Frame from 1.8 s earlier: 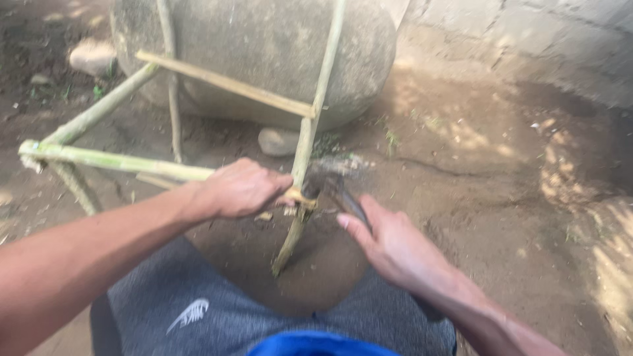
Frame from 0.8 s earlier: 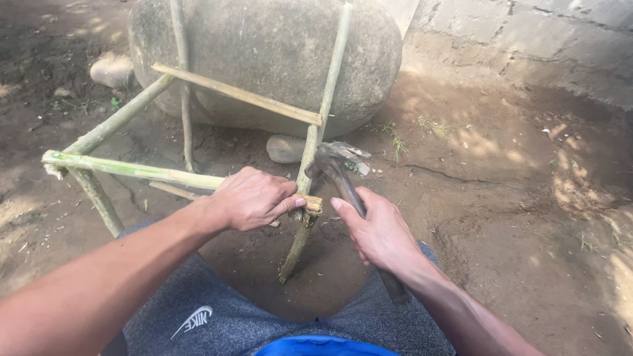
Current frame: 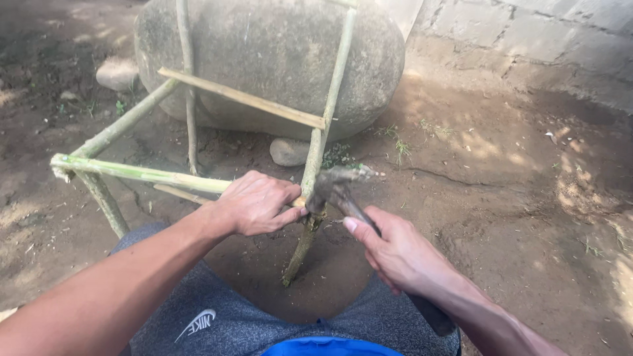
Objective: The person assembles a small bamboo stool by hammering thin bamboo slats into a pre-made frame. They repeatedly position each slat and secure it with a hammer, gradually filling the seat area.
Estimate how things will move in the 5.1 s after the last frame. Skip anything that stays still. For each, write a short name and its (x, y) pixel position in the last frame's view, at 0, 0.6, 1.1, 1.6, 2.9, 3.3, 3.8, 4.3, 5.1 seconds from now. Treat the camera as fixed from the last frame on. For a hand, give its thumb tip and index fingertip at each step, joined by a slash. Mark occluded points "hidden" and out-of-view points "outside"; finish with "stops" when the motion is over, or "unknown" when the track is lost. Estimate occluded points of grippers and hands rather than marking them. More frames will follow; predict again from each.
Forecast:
claw hammer: (366, 222) (371, 222) (334, 180) (300, 189) (199, 154) (172, 163) (188, 162) (193, 165) (138, 123)
wooden stool frame: (226, 133) (228, 135) (222, 139) (213, 133) (199, 118) (216, 128) (219, 127) (222, 130) (234, 133)
left hand: (305, 213)/(285, 205) (303, 210)/(280, 207) (131, 146)/(108, 130) (85, 135)/(100, 161) (54, 147)/(73, 140) (82, 159)/(111, 162) (106, 153)/(99, 167) (110, 155)/(90, 170) (80, 169)/(106, 170)
right hand: (344, 220)/(357, 241) (353, 221)/(368, 237) (320, 189)/(331, 193) (279, 197)/(297, 197) (174, 169)/(202, 164) (159, 184)/(177, 174) (170, 184)/(184, 178) (175, 184)/(186, 180) (131, 123)/(151, 147)

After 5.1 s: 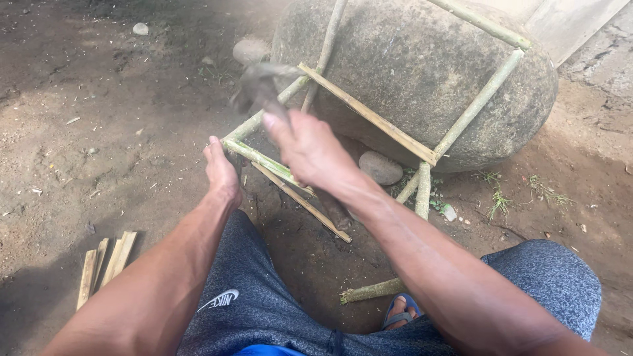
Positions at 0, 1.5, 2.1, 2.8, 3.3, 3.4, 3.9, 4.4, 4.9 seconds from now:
claw hammer: (282, 124) (434, 209) (434, 203) (435, 208) (454, 235) (481, 232) (454, 273) (453, 271) (474, 316)
wooden stool frame: (344, 140) (351, 147) (352, 151) (343, 146) (339, 138) (339, 137) (337, 139) (339, 137) (338, 130)
left hand: (210, 140)/(225, 144) (250, 134)/(244, 127) (256, 133)/(246, 130) (399, 268)/(390, 268) (401, 253)/(404, 255) (402, 252)/(406, 251) (407, 263)/(411, 258) (421, 291)/(418, 255) (418, 281)/(413, 257)
right hand: (278, 124)/(282, 146) (417, 196)/(416, 198) (418, 197)/(415, 199) (422, 197)/(414, 200) (462, 208)/(451, 205) (484, 214)/(471, 210) (452, 260)/(445, 253) (449, 258)/(442, 245) (477, 292)/(473, 291)

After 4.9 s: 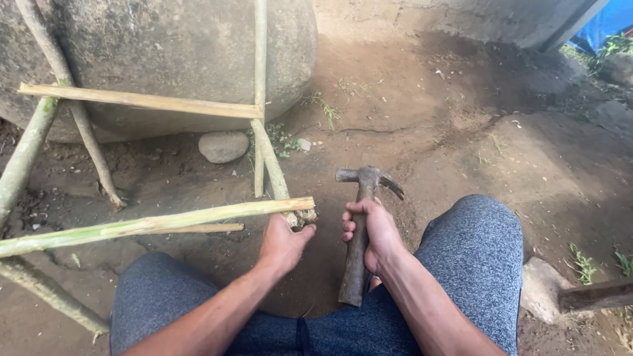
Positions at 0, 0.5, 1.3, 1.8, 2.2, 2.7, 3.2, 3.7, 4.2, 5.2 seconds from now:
claw hammer: (360, 222) (333, 220) (336, 224) (376, 252) (365, 252) (349, 260) (348, 257) (343, 258) (359, 242) (306, 137)
wooden stool frame: (143, 143) (149, 147) (155, 150) (157, 148) (159, 148) (158, 147) (155, 144) (145, 148) (153, 149) (161, 148)
left hand: (311, 227)/(298, 211) (282, 216)/(286, 218) (313, 235)/(307, 214) (315, 228)/(312, 216) (312, 226)/(310, 216) (305, 224)/(303, 213) (303, 225)/(303, 214) (296, 227)/(295, 216) (303, 230)/(292, 213) (170, 134)/(157, 118)
right hand: (352, 204)/(350, 205) (321, 200)/(324, 206) (322, 198)/(324, 205) (383, 213)/(366, 229) (374, 215)/(358, 229) (347, 219)/(336, 239) (345, 215)/(335, 237) (333, 218)/(325, 241) (354, 206)/(346, 219) (285, 129)/(286, 127)

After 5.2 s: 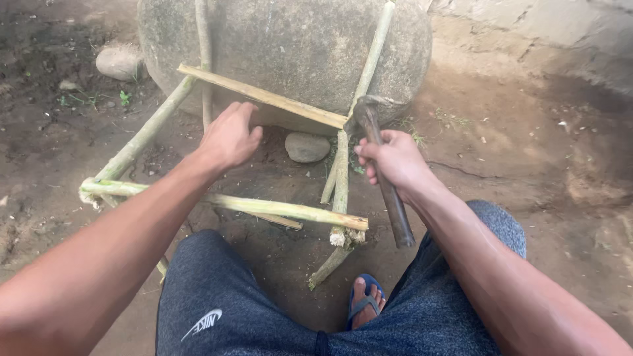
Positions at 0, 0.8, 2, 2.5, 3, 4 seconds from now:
claw hammer: (381, 163) (385, 106) (254, 43) (228, 37) (239, 35) (244, 35)
wooden stool frame: (247, 138) (255, 141) (262, 136) (246, 138) (248, 135) (246, 126)
left hand: (258, 129)/(252, 112) (247, 120)/(241, 88) (205, 75)/(180, 99) stops
right hand: (362, 150)/(363, 148) (331, 119)/(331, 126) (218, 51)/(220, 60) (191, 23)/(193, 44) (202, 3)/(204, 28) (210, 40)/(216, 58)

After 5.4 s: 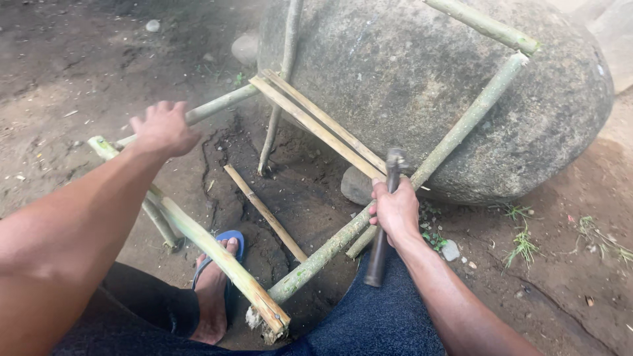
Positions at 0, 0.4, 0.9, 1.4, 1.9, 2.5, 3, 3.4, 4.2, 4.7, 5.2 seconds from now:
claw hammer: (386, 208) (389, 226) (377, 280) (362, 310) stops
left hand: (198, 134)/(183, 108) (207, 113)/(191, 97) (366, 188)/(355, 203) (393, 214)/(379, 224) (386, 201)/(373, 213) (386, 196)/(374, 200) (296, 84)/(289, 84) (292, 61)/(279, 62) (290, 60)/(279, 56) (296, 59)/(280, 54) (297, 65)/(279, 56)
right hand: (375, 185)/(383, 188) (391, 202)/(396, 208) (381, 265)/(387, 269) (377, 229)/(378, 230) (384, 208)/(389, 207) (395, 193)/(382, 198) (394, 182)/(392, 184) (391, 177)/(392, 182) stops

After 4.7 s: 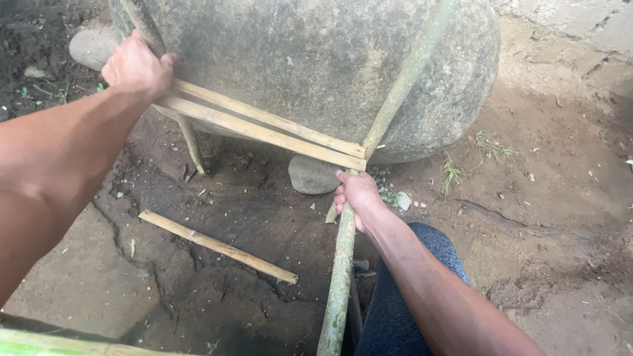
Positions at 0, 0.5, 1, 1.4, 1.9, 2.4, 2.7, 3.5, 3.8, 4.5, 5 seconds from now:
wooden stool frame: (232, 178) (234, 181) (229, 184) (236, 189) (241, 199) (230, 200) stops
thin bamboo slat: (219, 247) (219, 247) (219, 247) (219, 247) (219, 247) (219, 247) (215, 249) (306, 228) (428, 218) (533, 187) (583, 170)
left hand: (173, 58)/(147, 55) (179, 66)/(146, 58) (130, 110)/(92, 115) (118, 143)/(102, 135) (152, 167)/(136, 124) (249, 261)/(229, 238) (261, 312)/(240, 286) (293, 280)/(268, 257) (324, 260)/(298, 235) (413, 227)/(396, 174) (393, 197)/(368, 186)
right hand: (340, 173)/(343, 176) (339, 173)/(343, 173) (339, 174)/(343, 174) (341, 179)/(345, 179) (343, 176)/(353, 177) (292, 265)/(287, 265) (282, 282)/(281, 266) (356, 225)/(351, 229) (501, 192)/(496, 199) (621, 155)/(611, 165) outside/(616, 156)

